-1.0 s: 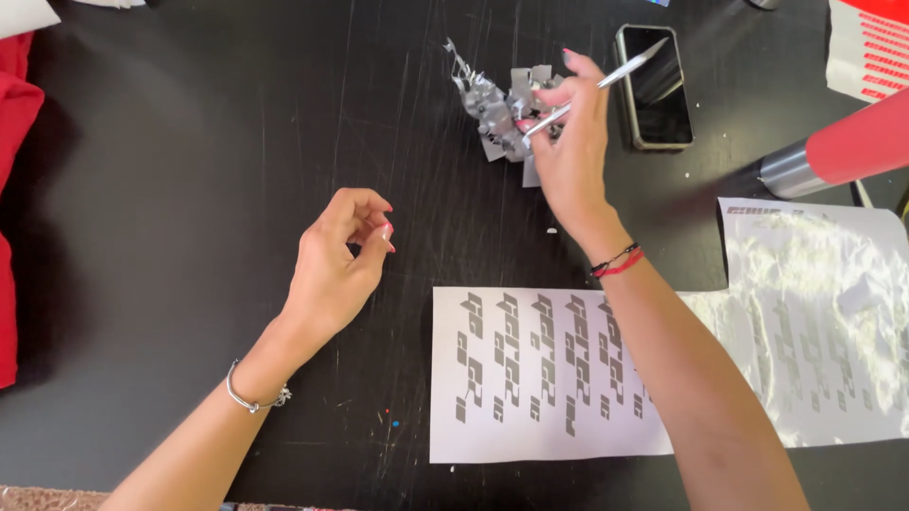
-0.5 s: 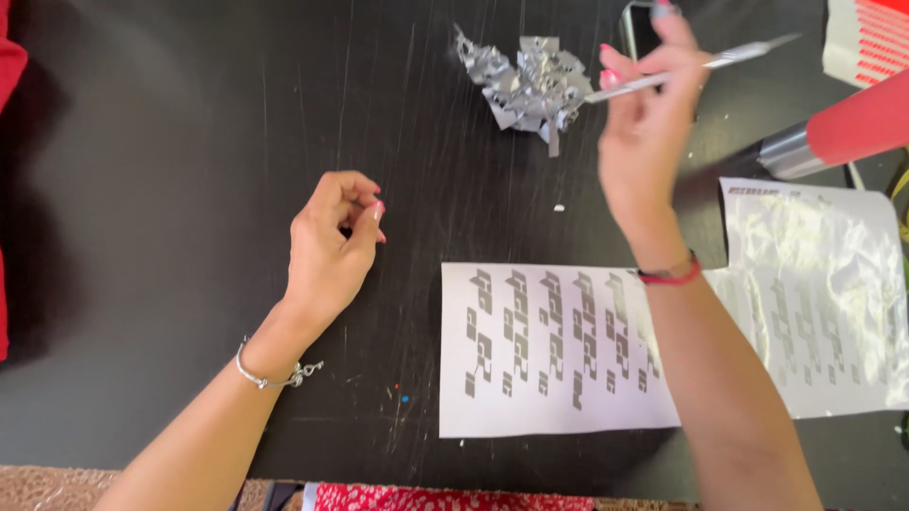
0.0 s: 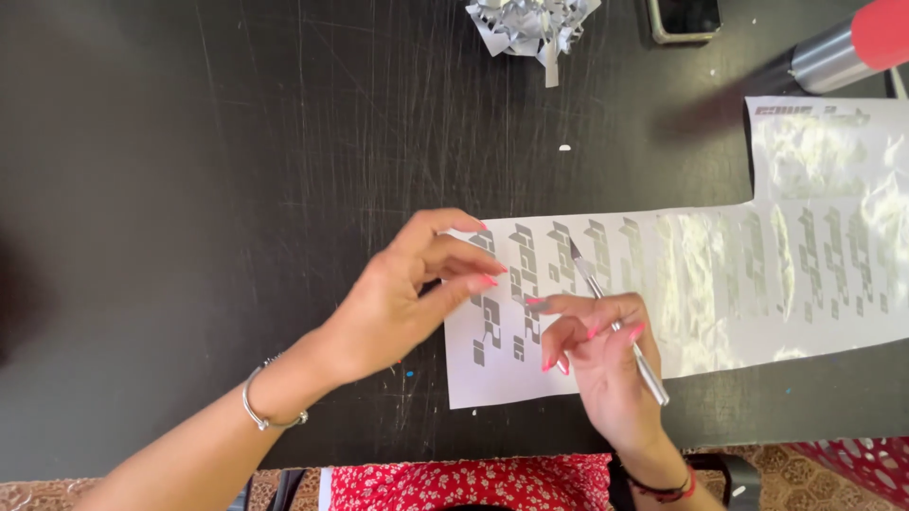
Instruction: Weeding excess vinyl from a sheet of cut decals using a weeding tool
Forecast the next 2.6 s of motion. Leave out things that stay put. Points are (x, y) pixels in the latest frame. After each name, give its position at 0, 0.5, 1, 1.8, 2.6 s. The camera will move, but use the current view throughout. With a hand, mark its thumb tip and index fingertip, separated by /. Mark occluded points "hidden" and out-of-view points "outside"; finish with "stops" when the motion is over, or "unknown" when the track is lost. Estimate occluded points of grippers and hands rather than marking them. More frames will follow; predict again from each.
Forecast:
silver craft knife: (616, 322) (586, 332) (557, 344) (549, 368) (651, 298)
small gray vinyl scrap: (541, 307) (512, 310) (492, 301) (497, 287) (540, 280)
left hand: (478, 282)/(480, 241) (491, 304)/(481, 260) (487, 300)/(475, 259) (485, 293)/(465, 251) (489, 308)/(472, 242)
right hand: (634, 326)/(592, 332) (591, 347)/(562, 341) (533, 359)/(522, 344) (536, 368)/(543, 358) (646, 306)/(634, 302)

